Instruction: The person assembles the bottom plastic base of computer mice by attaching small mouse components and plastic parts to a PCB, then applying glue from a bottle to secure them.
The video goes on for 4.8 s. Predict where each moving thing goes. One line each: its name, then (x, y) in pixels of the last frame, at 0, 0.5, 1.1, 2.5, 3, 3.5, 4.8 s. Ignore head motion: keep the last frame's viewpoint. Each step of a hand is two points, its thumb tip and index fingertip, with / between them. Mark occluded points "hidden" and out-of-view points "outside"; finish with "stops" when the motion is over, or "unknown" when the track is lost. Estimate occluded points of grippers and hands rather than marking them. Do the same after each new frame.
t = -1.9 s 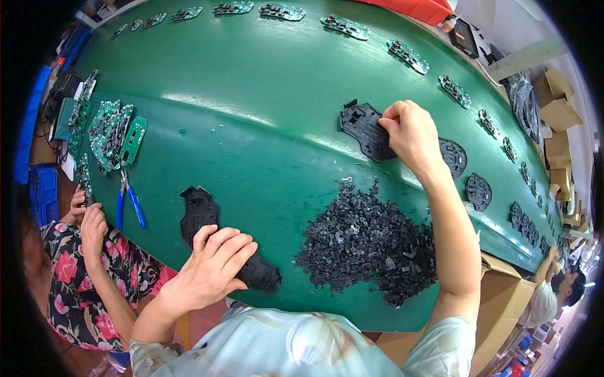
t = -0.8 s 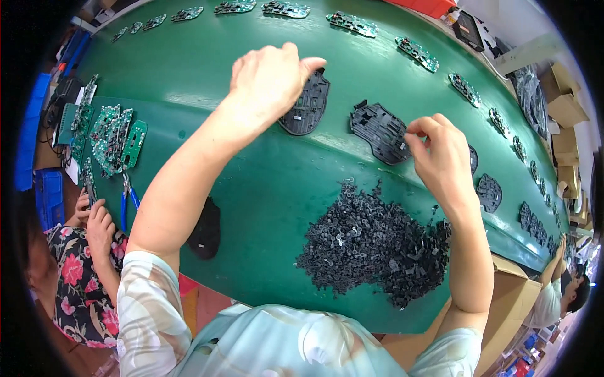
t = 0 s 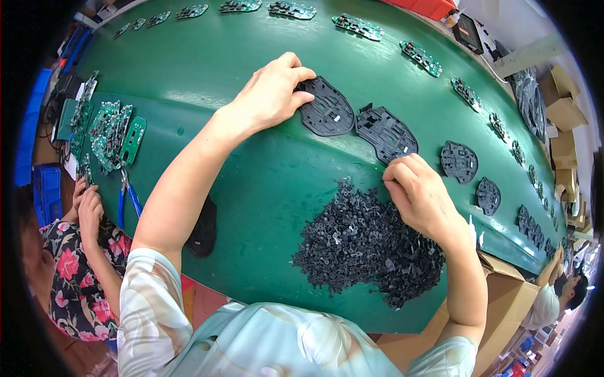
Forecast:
black plastic mouse base: (324, 106) (353, 125) stops
left hand: (308, 95)/(312, 75) (338, 111)/(341, 92) (381, 139)/(390, 140) (363, 109)/(363, 108) (358, 115)/(357, 114) (361, 112)/(361, 115) (373, 117)/(372, 110)
right hand: (392, 186)/(389, 178) (402, 163)/(391, 153) (390, 144)/(382, 119) (406, 108)/(405, 97) (391, 114)/(389, 109) (388, 116)/(388, 111) (385, 127)/(388, 121)

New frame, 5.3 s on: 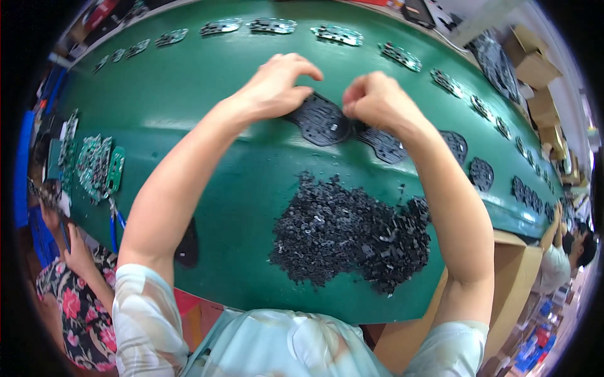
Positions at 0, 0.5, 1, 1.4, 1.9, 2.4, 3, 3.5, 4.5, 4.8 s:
black plastic mouse base: (188, 241) (188, 241) (188, 241) (179, 233) (203, 189) (249, 109) (274, 101) (280, 112) (298, 116) (298, 116)
left hand: (305, 91)/(316, 76) (284, 135)/(296, 103) (184, 223)/(175, 178) (203, 261)/(175, 213) (215, 208)/(214, 164) (259, 109)/(250, 78) (259, 96)/(244, 77) (279, 137)/(283, 93) (296, 149)/(295, 151) (289, 147)/(294, 150)
right hand: (354, 106)/(348, 104) (432, 194)/(435, 189) (407, 202)/(410, 196) (412, 208)/(413, 202) (416, 200)/(416, 196) (348, 116)/(345, 112) (348, 122)/(356, 115) (351, 126)/(358, 123) (305, 167)/(307, 150) (303, 154)/(304, 147)

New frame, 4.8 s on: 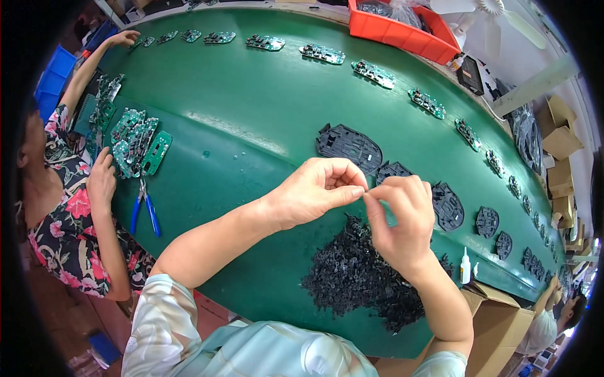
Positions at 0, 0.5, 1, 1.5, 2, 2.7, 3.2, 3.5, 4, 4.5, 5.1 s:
left hand: (361, 190)/(363, 193) (380, 152)/(376, 152) (369, 147)/(365, 144) (370, 148)/(368, 148) (370, 149)/(371, 143) (339, 158)/(333, 154) (309, 217)/(308, 212) (310, 214)/(308, 210) (345, 182)/(351, 165) (344, 184)/(355, 165) (283, 150)/(293, 129)
right hand: (372, 200)/(377, 195) (391, 159)/(389, 163) (385, 151)/(387, 149) (385, 156)/(390, 150) (386, 155)/(389, 150) (473, 217)/(473, 210) (444, 250)/(449, 242) (452, 246)/(451, 241) (391, 151)/(390, 148) (387, 156)/(392, 150) (538, 253)/(536, 249)

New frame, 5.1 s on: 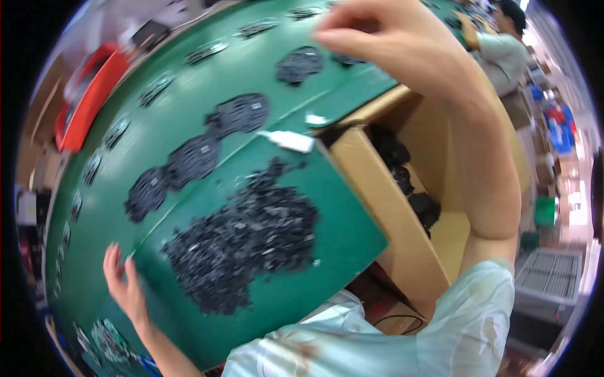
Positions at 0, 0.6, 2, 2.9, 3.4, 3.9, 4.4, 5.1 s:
white glue bottle: (291, 141) (291, 141) (291, 141) (291, 141) (291, 141) (291, 141) (275, 134) (130, 207)
black plastic mouse base: hidden hidden hidden (122, 298) (130, 324) stops
black plastic mouse base: hidden hidden hidden (117, 279) (122, 306) stops
black plastic mouse base: hidden hidden hidden (153, 292) (165, 309) stops
black plastic mouse base: hidden hidden hidden (144, 272) (139, 275) (136, 271) (97, 270) (114, 280)
black plastic mouse base: hidden hidden hidden hidden hidden (158, 283) (147, 276) (147, 276)
left hand: (125, 260)/(114, 245) (326, 300)/(332, 279) (344, 294)/(343, 282) (121, 293)/(114, 290) (135, 318)/(121, 321) (146, 280)/(119, 268) (100, 278)/(93, 274) (130, 292)/(117, 287)
right hand: (324, 39)/(327, 39) (386, 170)/(384, 138) (484, 148)/(490, 105) (127, 263)/(128, 249) (120, 261)/(120, 255) (211, 332)/(198, 338) (276, 128)/(275, 110) (135, 206)/(126, 186)

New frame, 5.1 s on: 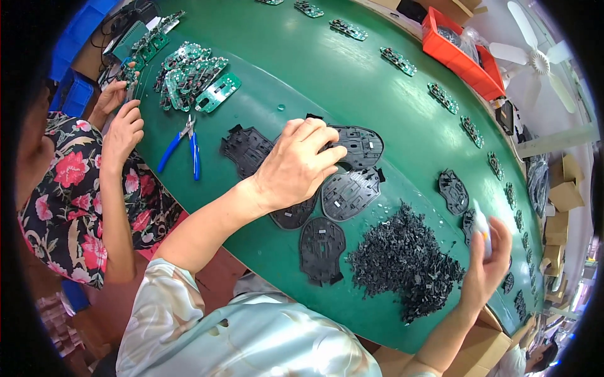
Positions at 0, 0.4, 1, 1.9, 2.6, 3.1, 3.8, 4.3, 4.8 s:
white glue bottle: (482, 232) (414, 141) (399, 138) (400, 138) (414, 145) (378, 217) (361, 211) (373, 221) (362, 212)
black plastic mouse base: (349, 147) (351, 148) (351, 145) (350, 144) (349, 143) (348, 141) (348, 136) stops
left hand: (331, 170)/(343, 154) (334, 176)/(353, 154) (334, 169)/(347, 154) (333, 168)/(347, 152) (331, 164)/(344, 150) (332, 163)/(345, 149) (337, 162)/(347, 145) stops
right hand: (478, 232)/(489, 219) (398, 134)/(403, 133) (384, 131)/(392, 134) (384, 132)/(393, 131) (399, 140)/(411, 134) (360, 217)/(376, 209) (348, 214)/(361, 201) (355, 224)/(373, 210) (349, 215)/(366, 202)

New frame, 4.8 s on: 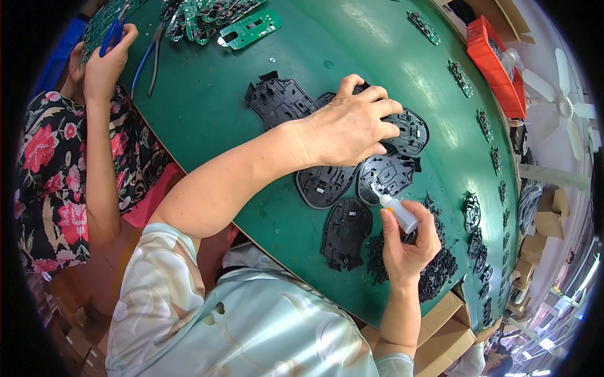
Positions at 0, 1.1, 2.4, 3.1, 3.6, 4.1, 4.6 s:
white glue bottle: (397, 211) (389, 240) (393, 227) (365, 207) (390, 198) (420, 109) (372, 114)
black plastic mouse base: (279, 101) (279, 101) (279, 101) (279, 101) (279, 101) (300, 107) (273, 111)
black plastic mouse base: (403, 130) (408, 122) (409, 117) (409, 115) (395, 96) stops
left hand: (376, 148)/(391, 133) (379, 139)/(396, 124) (392, 132)/(409, 115) (391, 137)/(399, 126) (388, 64)/(397, 56) (330, 100)/(352, 77) (299, 112)/(324, 98)
right hand: (384, 210)/(405, 202) (371, 235)/(395, 229) (374, 227)/(401, 218) (348, 204)/(368, 193) (371, 197)/(396, 184) (399, 105)/(421, 96) (354, 114)/(371, 101)

